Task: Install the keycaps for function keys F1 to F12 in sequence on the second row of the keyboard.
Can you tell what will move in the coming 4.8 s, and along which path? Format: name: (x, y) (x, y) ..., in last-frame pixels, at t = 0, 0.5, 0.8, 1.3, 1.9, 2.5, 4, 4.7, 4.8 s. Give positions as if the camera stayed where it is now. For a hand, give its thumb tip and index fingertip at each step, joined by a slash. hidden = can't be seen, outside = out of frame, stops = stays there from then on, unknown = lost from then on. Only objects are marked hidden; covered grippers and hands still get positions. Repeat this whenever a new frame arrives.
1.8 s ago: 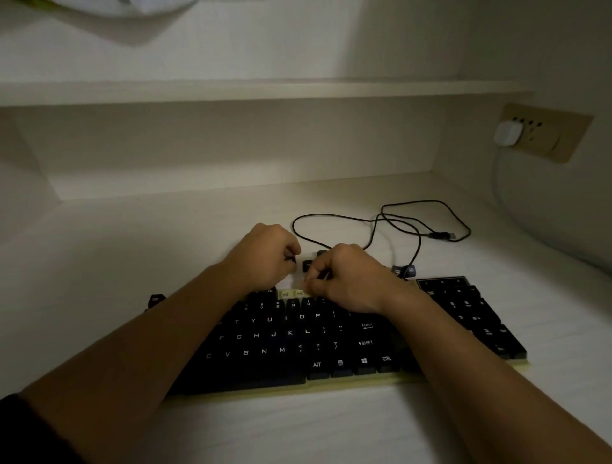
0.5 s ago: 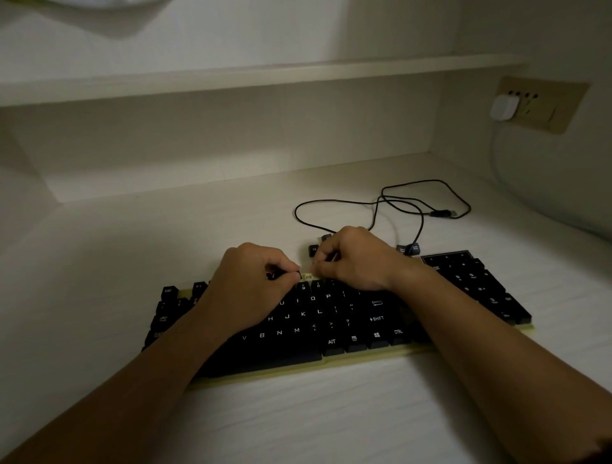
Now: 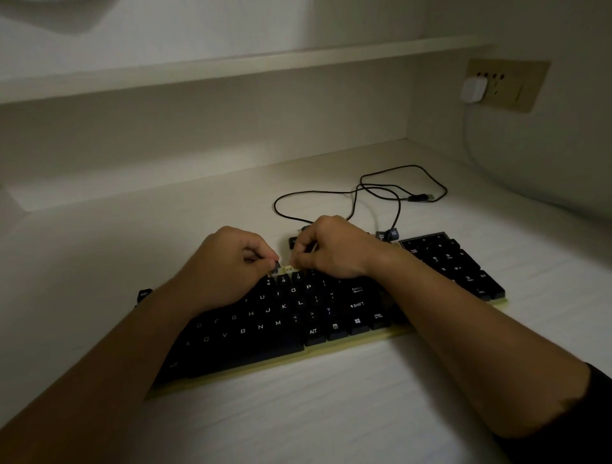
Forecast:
left hand: (271, 262)/(278, 265) (273, 265)/(281, 264) (274, 266)/(281, 266) (278, 269)/(281, 272) (275, 271)/(281, 267) (262, 271)/(278, 270) (275, 265)/(282, 266) (271, 259)/(279, 246) (271, 259)/(281, 253)

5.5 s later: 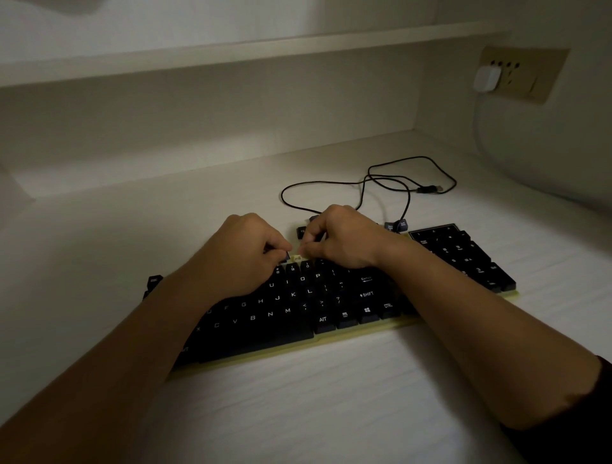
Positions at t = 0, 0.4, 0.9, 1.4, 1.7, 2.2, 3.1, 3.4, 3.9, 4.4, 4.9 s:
black keycap: (301, 232) (301, 232) (301, 232) (301, 232) (301, 232) (301, 232) (303, 231) (296, 228) (294, 250) stops
left hand: (283, 250)/(293, 253) (281, 249)/(289, 252) (282, 247)/(289, 252) (282, 254)/(288, 261) (261, 264)/(287, 260) (277, 233)/(287, 216) (302, 231)/(306, 223) (298, 231)/(303, 222) (293, 246)/(303, 243) (296, 248)/(299, 251) (296, 246)/(297, 249)
right hand: (300, 247)/(306, 255) (300, 248)/(307, 255) (300, 248)/(305, 255) (300, 247)/(304, 255) (298, 248)/(305, 257) (311, 236)/(313, 248) (322, 251)/(318, 250) stops

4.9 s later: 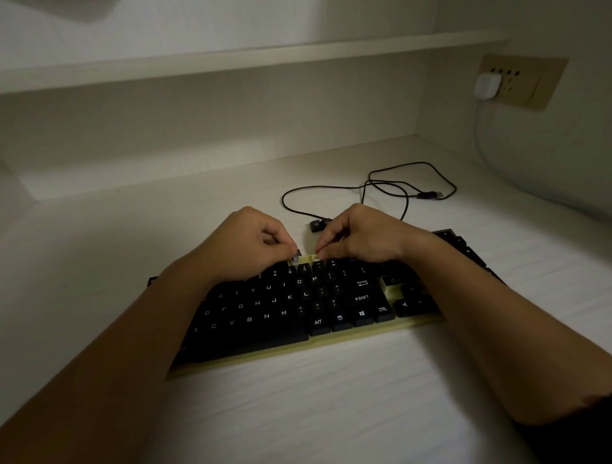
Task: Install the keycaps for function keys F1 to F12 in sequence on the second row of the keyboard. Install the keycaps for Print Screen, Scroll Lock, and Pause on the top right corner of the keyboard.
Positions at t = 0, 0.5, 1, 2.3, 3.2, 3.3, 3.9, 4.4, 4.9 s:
black keycap: (316, 226) (316, 226) (316, 226) (316, 226) (316, 226) (316, 226) (324, 225) (317, 223) (313, 255)
left hand: (296, 250)/(297, 253) (295, 254)/(300, 257) (292, 254)/(299, 257) (292, 258)/(298, 253) (292, 262)/(288, 247) (287, 249)/(286, 241) (318, 227)/(319, 204) (318, 228)/(321, 219) (314, 249)/(322, 246)
right hand: (318, 255)/(315, 253) (318, 255)/(314, 253) (316, 257)/(311, 255) (316, 258)/(309, 256) (314, 257)/(312, 255) (316, 254)/(314, 256) (354, 218)/(346, 220) (335, 236)/(331, 240) (329, 247)/(326, 253)

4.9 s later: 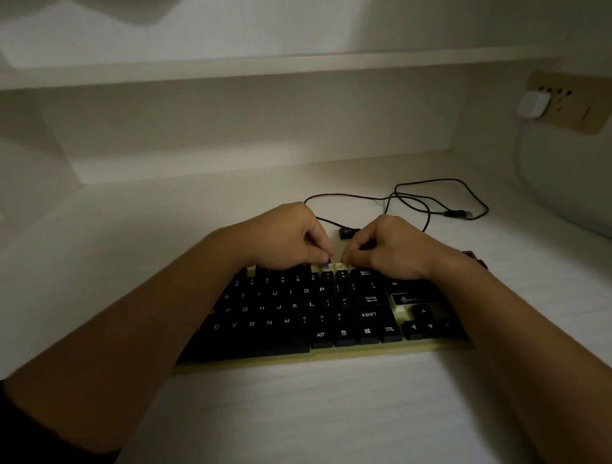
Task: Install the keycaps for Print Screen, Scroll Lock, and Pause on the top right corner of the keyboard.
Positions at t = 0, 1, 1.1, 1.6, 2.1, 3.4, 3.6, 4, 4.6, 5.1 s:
black keycap: (344, 232) (344, 232) (344, 232) (344, 232) (344, 232) (344, 232) (344, 232) (344, 232) (342, 230) (354, 242)
left hand: (328, 256)/(337, 254) (327, 256)/(330, 260) (326, 257)/(329, 263) (327, 257)/(331, 264) (327, 258)/(331, 267) (304, 263)/(328, 261) (302, 255)/(327, 231) (340, 227)/(343, 212) (340, 231)/(345, 223) (354, 249)/(358, 241)
right hand: (344, 256)/(340, 262) (341, 261)/(335, 263) (341, 261)/(337, 262) (341, 260)/(337, 262) (341, 260)/(337, 262) (341, 259)/(337, 262) (348, 250)/(348, 259) (389, 210)/(379, 214) (403, 198)/(393, 204) (362, 228)/(357, 232)

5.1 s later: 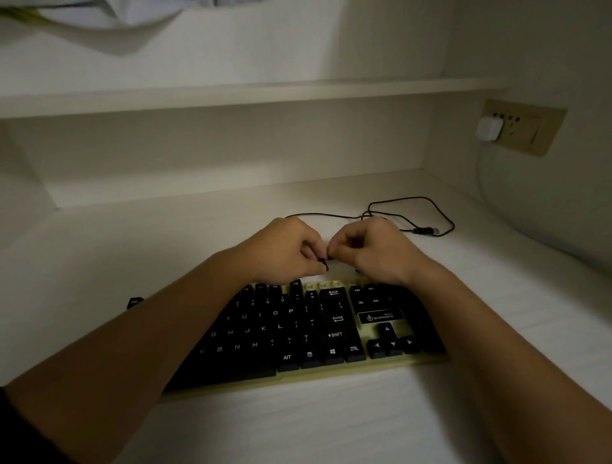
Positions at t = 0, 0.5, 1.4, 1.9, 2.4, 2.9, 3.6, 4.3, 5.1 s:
black keycap: (323, 263) (312, 281) (311, 285) (311, 287) (311, 289) (311, 287) (308, 281) stops
black keycap: (328, 253) (328, 253) (328, 253) (328, 253) (328, 253) (328, 253) (329, 253) (327, 259) (319, 280)
left hand: (324, 270)/(328, 261) (312, 278)/(318, 276) (311, 274)/(312, 279) (310, 276)/(314, 281) (311, 282)/(316, 285) (308, 280)/(315, 286) (331, 257)/(331, 233) (328, 262)/(332, 256) (319, 272)/(323, 276)
right hand: (332, 248)/(327, 253) (326, 269)/(317, 267) (320, 281)/(317, 282) (323, 282)/(318, 282) (323, 281)/(318, 282) (323, 282)/(322, 282) (350, 255)/(347, 262) (337, 283)/(335, 279) (327, 282)/(329, 281)

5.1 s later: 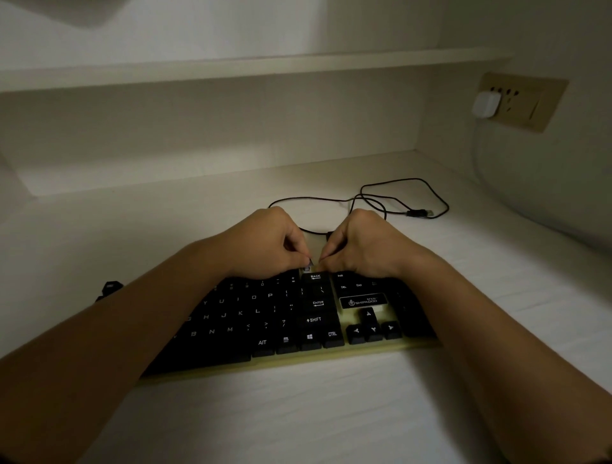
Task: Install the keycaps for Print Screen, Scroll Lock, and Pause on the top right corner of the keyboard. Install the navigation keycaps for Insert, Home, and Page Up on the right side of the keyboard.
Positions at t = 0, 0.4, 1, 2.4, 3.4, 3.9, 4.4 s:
black keycap: (329, 235) (329, 235) (329, 235) (329, 235) (336, 234) (335, 229) (319, 260)
left hand: (308, 258)/(313, 261) (310, 260)/(314, 263) (306, 261)/(310, 263) (279, 267)/(307, 265) (337, 242)/(348, 230) (330, 227)/(342, 221) (318, 260)/(323, 255)
right hand: (316, 268)/(319, 267) (316, 268)/(315, 266) (318, 268)/(316, 266) (317, 267)/(319, 265) (359, 214)/(350, 217) (353, 219)/(345, 220) (337, 239)/(326, 237)

